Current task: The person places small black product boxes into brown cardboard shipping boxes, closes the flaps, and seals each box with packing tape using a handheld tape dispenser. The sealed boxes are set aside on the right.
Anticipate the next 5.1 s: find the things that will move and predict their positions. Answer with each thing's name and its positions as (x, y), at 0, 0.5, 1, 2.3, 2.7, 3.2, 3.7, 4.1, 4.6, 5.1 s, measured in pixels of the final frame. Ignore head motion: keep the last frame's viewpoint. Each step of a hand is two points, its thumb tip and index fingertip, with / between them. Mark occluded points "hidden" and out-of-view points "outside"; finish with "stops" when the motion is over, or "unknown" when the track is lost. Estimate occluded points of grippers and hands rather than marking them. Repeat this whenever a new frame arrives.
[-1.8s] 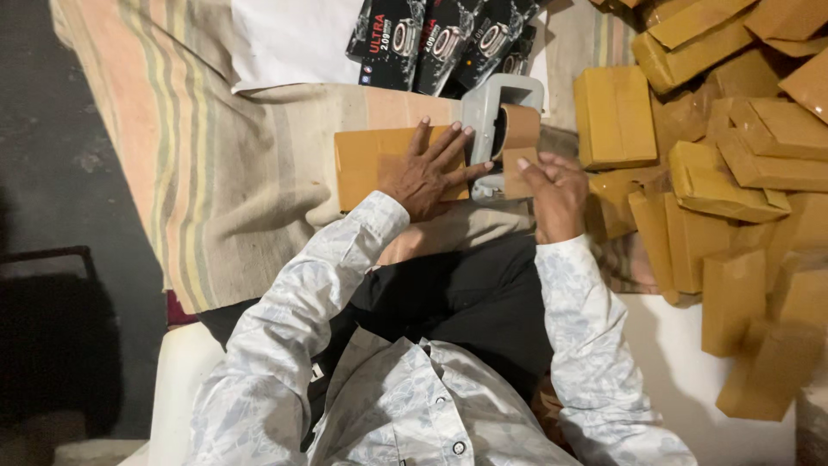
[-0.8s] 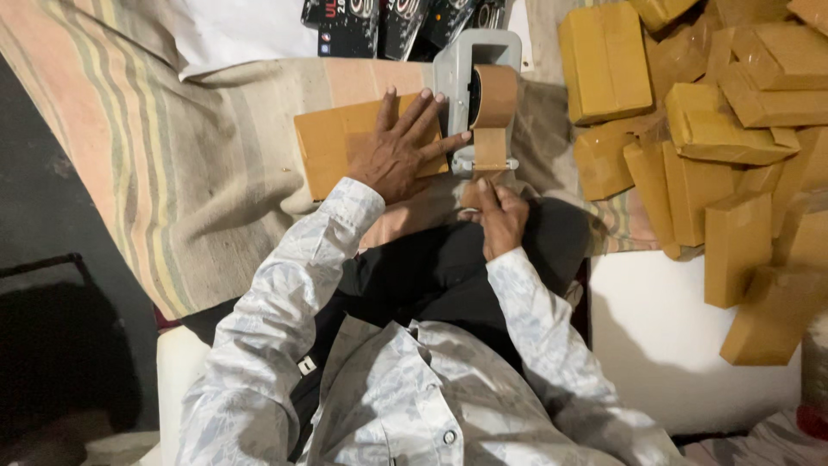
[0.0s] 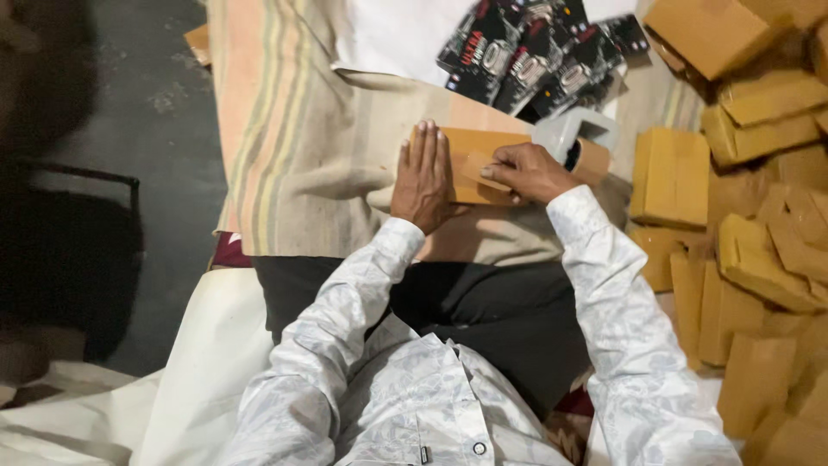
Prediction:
brown cardboard shipping box: (471, 166) (470, 171) (474, 168) (470, 165) (479, 166) (463, 188) (459, 185) (465, 183) (474, 173) (453, 162)
left hand: (469, 214)/(437, 130) (467, 216)/(433, 135) (464, 212)/(455, 146) (472, 178)/(455, 131) (536, 159)/(502, 136) (446, 168)/(423, 144) (431, 159)/(422, 142) (470, 149)/(452, 112) (436, 135)/(413, 144) (430, 106)/(399, 125)
right hand: (484, 171)/(502, 180) (469, 172)/(485, 169) (465, 178)/(491, 175) (490, 201)/(511, 156) (459, 245)/(496, 213) (454, 174)/(483, 138) (438, 134)/(460, 96) (444, 234)/(466, 190) (493, 194)/(517, 162) (439, 130)/(453, 124)

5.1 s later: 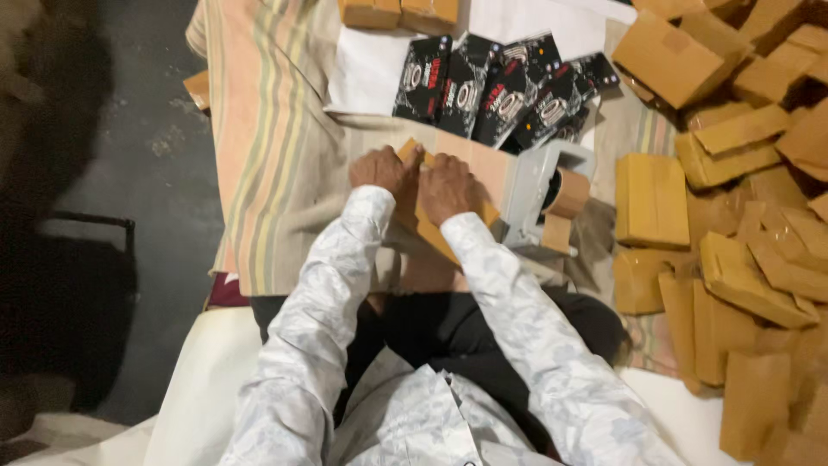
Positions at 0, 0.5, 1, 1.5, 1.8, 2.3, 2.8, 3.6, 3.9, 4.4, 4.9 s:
brown cardboard shipping box: (440, 201) (439, 201) (450, 185) (477, 187) (457, 195) (450, 198) (446, 244) (474, 243) (461, 249) (460, 18) (460, 18)
strip of brown packing tape: (450, 201) (436, 196) (452, 180) hidden hidden hidden hidden hidden hidden hidden hidden
left hand: (416, 150)/(388, 167) (402, 138)/(395, 158) (409, 155)/(397, 130) (440, 191)/(414, 165) (429, 167)/(403, 141) (404, 165)/(397, 155) (437, 193)/(414, 193) (447, 278)/(434, 257) (429, 283)/(431, 276) (447, 62)/(395, 42) (439, 263)/(440, 261)
right hand: (425, 171)/(438, 166) (452, 183)/(463, 186) (462, 218)/(494, 191) (492, 213)/(530, 185) (460, 178)/(476, 150) (431, 173)/(445, 166) (457, 237)/(478, 222) (521, 196)/(524, 196) (514, 224)/(525, 205) (476, 284)/(474, 275) (494, 297)/(499, 313)

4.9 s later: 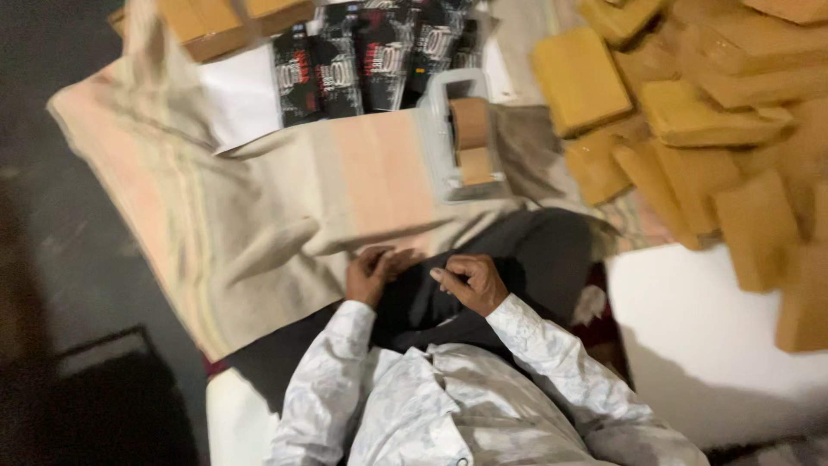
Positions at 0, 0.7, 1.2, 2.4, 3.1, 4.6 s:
yellow-brown cardboard shipping box: (582, 80) (582, 80) (582, 80) (416, 219) (359, 193) (375, 195)
left hand: (391, 254)/(394, 250) (389, 264)/(386, 266) (390, 264)/(385, 268) (355, 244)/(344, 201) (351, 175)/(314, 154) (342, 201)/(318, 162)
right hand: (438, 275)/(452, 286) (557, 149)/(566, 144) (554, 155)/(572, 142) (497, 214)/(452, 212) (391, 218)/(392, 193) (387, 189)/(380, 154)

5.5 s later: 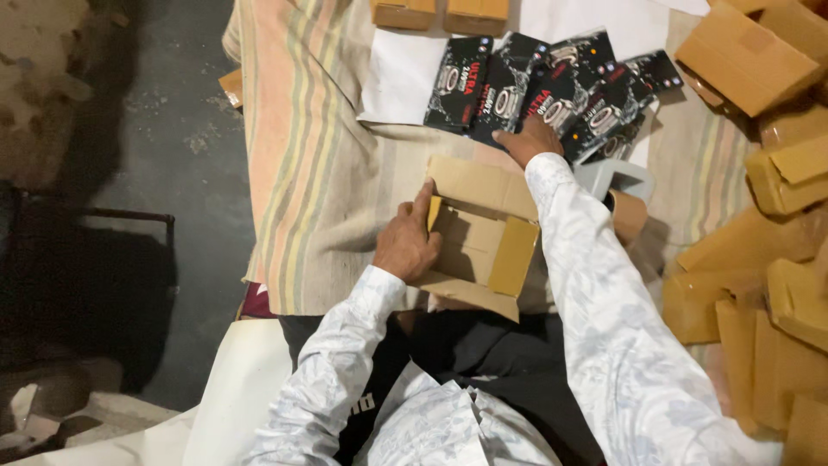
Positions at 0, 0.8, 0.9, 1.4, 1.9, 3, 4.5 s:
yellow-brown cardboard shipping box: (476, 243) (494, 247) (493, 249) (497, 252) (493, 246) (504, 251) (487, 256)
black ULTRA smartwatch box: (508, 91) (541, 146) (490, 167) (509, 230) (532, 273) (512, 266) (494, 266)
left hand: (434, 237)/(424, 177) (455, 227)/(445, 172) (449, 230)/(443, 174) (446, 230)/(438, 176) (440, 223)/(441, 175) (495, 291)/(499, 216) (474, 260)/(488, 237)
right hand: (499, 138)/(527, 129) (543, 193)/(536, 189) (519, 208)/(507, 190) (553, 249)/(547, 236) (577, 253)/(571, 241) (534, 259)/(534, 224) (568, 291)/(565, 283)

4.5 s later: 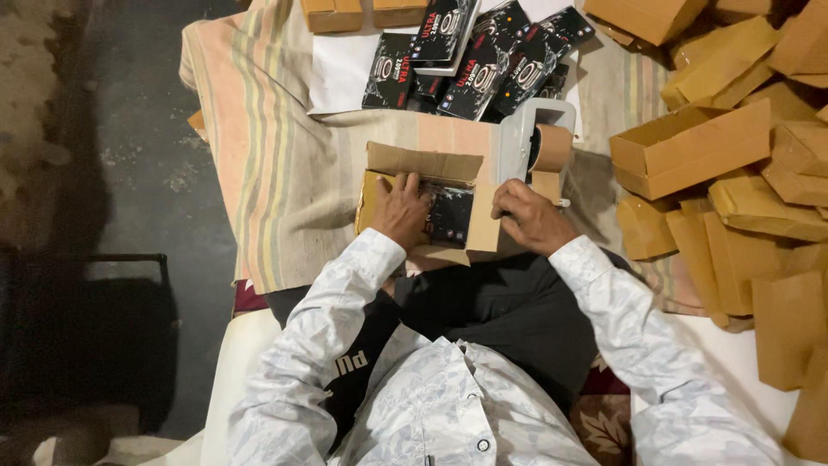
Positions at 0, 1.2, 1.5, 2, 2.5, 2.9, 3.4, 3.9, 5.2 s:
yellow-brown cardboard shipping box: (430, 207) (425, 204) (424, 204) (425, 193) (442, 196) (439, 175) stops
black ULTRA smartwatch box: (437, 214) (423, 192) (423, 192) hidden hidden hidden hidden hidden hidden
strip of brown packing tape: hidden hidden hidden hidden hidden hidden (533, 196) (537, 222) (527, 233)
left hand: (423, 216)/(429, 192) (414, 210)/(375, 138) (412, 178)/(376, 161) (439, 236)/(430, 171) (453, 239)/(488, 188) (448, 220)/(484, 167) (479, 219)/(515, 183) stops
right hand: (504, 220)/(499, 212) (467, 220)/(479, 197) (476, 185)/(477, 179) (461, 223)/(477, 205) (548, 214)/(552, 212) (542, 204)/(547, 203) (540, 186)/(539, 194) (542, 218)/(535, 224) (522, 231)/(526, 227)

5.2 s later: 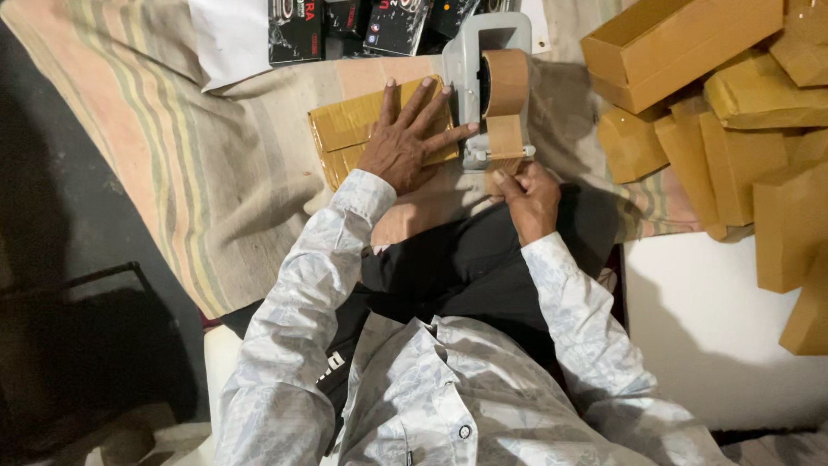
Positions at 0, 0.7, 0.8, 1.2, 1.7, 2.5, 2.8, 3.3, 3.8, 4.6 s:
yellow-brown cardboard shipping box: (383, 132) (388, 120) (395, 123) (397, 129) (394, 141) (399, 133) (397, 133) (400, 129) (405, 127) (424, 146)
strip of brown packing tape: (505, 176) (461, 215) (457, 234) (409, 131) (388, 140) (401, 137) hidden hidden hidden hidden
left hand: (444, 171)/(480, 127) (439, 163)/(464, 100) (430, 171)/(423, 86) (413, 180)/(355, 108) (409, 188)/(341, 116) (412, 183)/(363, 117) (382, 159)/(355, 116) (373, 149)/(349, 110) (388, 142)/(359, 100) (381, 150)/(378, 123)
right hand: (498, 176)/(502, 169) (468, 232)/(475, 206) (467, 240)/(475, 197) (427, 145)/(438, 64) (408, 135)/(366, 66) (445, 106)/(460, 63) (367, 209)/(381, 134) (361, 204)/(375, 125) (391, 199)/(403, 124) (428, 145)/(427, 90)

